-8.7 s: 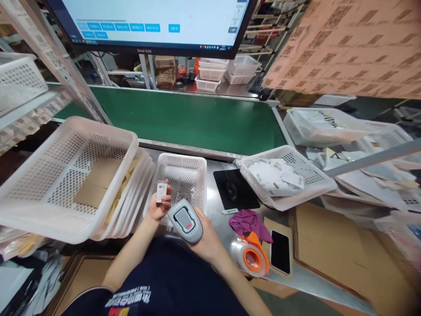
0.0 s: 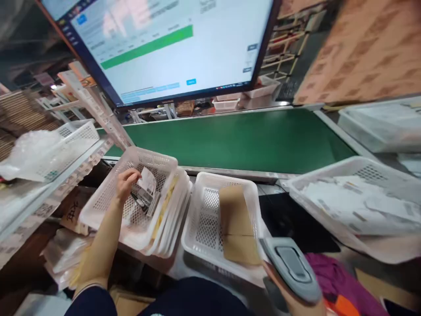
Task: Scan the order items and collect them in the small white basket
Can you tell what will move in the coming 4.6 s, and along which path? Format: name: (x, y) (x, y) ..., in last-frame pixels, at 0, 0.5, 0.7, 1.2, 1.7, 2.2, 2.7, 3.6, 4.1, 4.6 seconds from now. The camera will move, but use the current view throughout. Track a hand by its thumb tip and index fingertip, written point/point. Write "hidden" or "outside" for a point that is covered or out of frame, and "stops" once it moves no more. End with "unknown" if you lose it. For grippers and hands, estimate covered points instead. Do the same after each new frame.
gray barcode scanner: hidden (243, 275) (263, 301) (235, 281) (210, 255) (260, 273) (231, 259) hidden hidden (327, 249)
small white barcode label: (147, 181) (204, 222) (213, 208) (213, 208) (213, 208) (213, 208) (213, 208) hidden hidden hidden
packaged black cosmetic pen: (139, 201) (139, 201) (139, 201) (140, 200) (195, 204) (205, 219) stops
small clear product packet: hidden (159, 195) (159, 195) (159, 195) (159, 195) (159, 195) (154, 196) (212, 235) (211, 241) (210, 247)
left hand: (140, 174)/(142, 178) (197, 218)/(192, 213) (188, 221)/(189, 214) (133, 202)/(138, 201) (194, 208)/(189, 201) (195, 201)/(193, 188) (155, 198)/(151, 199) (214, 228)/(210, 221) (173, 196)/(181, 187) unknown

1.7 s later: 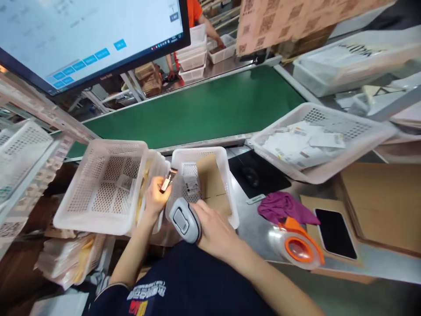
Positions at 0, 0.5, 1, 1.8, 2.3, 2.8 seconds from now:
gray barcode scanner: (185, 220) (230, 221) (204, 218) hidden hidden (270, 186)
packaged black cosmetic pen: (168, 181) (180, 191) stops
small clear product packet: (124, 183) (124, 183) (125, 184) (185, 204) (185, 209) (185, 214)
left hand: (170, 185)/(164, 180) (170, 178)/(166, 167) (131, 186)/(128, 188) (192, 197)/(189, 192) (149, 180)/(156, 169) unknown
right hand: (196, 231)/(187, 215) (227, 231)/(224, 223) (199, 226)/(205, 224) unknown

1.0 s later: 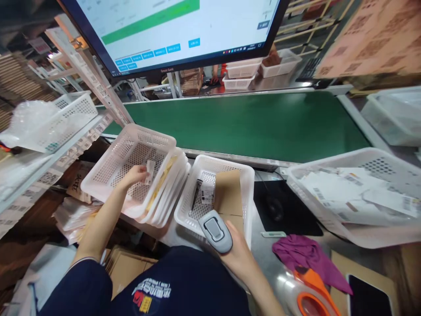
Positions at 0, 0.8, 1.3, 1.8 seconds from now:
gray barcode scanner: (216, 231) hidden hidden (309, 227)
small clear product packet: (149, 172) (202, 210) (200, 215) (199, 219)
left hand: (151, 175)/(148, 176) (206, 205)/(203, 199) (169, 175)/(178, 166) unknown

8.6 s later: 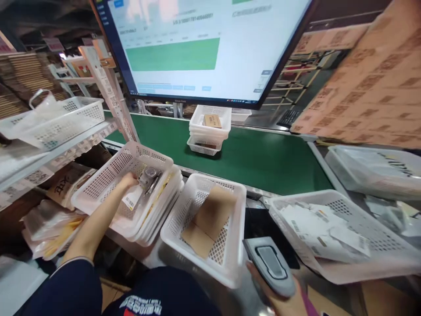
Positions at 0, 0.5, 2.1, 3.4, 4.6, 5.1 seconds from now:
gray barcode scanner: (270, 265) (204, 228) (227, 229) (198, 224) (268, 284) (262, 278)
white shipping label: (132, 197) (169, 184) (200, 206) hidden (194, 233) (194, 233)
round jar with blue lid: (149, 176) (149, 176) (149, 176) (172, 184) hidden (183, 226)
left hand: (139, 180)/(134, 179) (173, 197)/(167, 193) (201, 189)/(199, 194) (170, 175)/(182, 184) unknown
right hand: (246, 263)/(254, 257) (190, 242)/(191, 222) (240, 245)/(232, 229) (206, 238)/(199, 211) (259, 293)/(255, 274) unknown

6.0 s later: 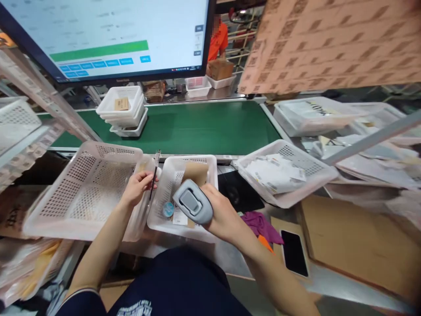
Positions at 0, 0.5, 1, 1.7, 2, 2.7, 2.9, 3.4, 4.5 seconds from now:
gray barcode scanner: (193, 202) (204, 201) (201, 195) (196, 187) (206, 192) (209, 221) (210, 229) (207, 231) (204, 257)
thin brush in clear sleeve: (155, 176) (175, 192) (177, 207) (177, 207) (177, 207) hidden hidden hidden hidden
long slim pencil packet: (127, 180) (126, 180) (126, 180) (149, 169) (167, 177) (184, 194) (191, 201) (194, 202) (184, 209)
left hand: (155, 174)/(153, 177) (175, 194)/(176, 197) (128, 180)/(126, 180) (146, 175)/(144, 174) (162, 183)/(161, 183) (177, 196)/(181, 192) (171, 172)/(180, 187) (191, 196)/(184, 194) (175, 201)/(181, 200)
right hand: (198, 214)/(194, 204) (207, 213)/(207, 208) unknown

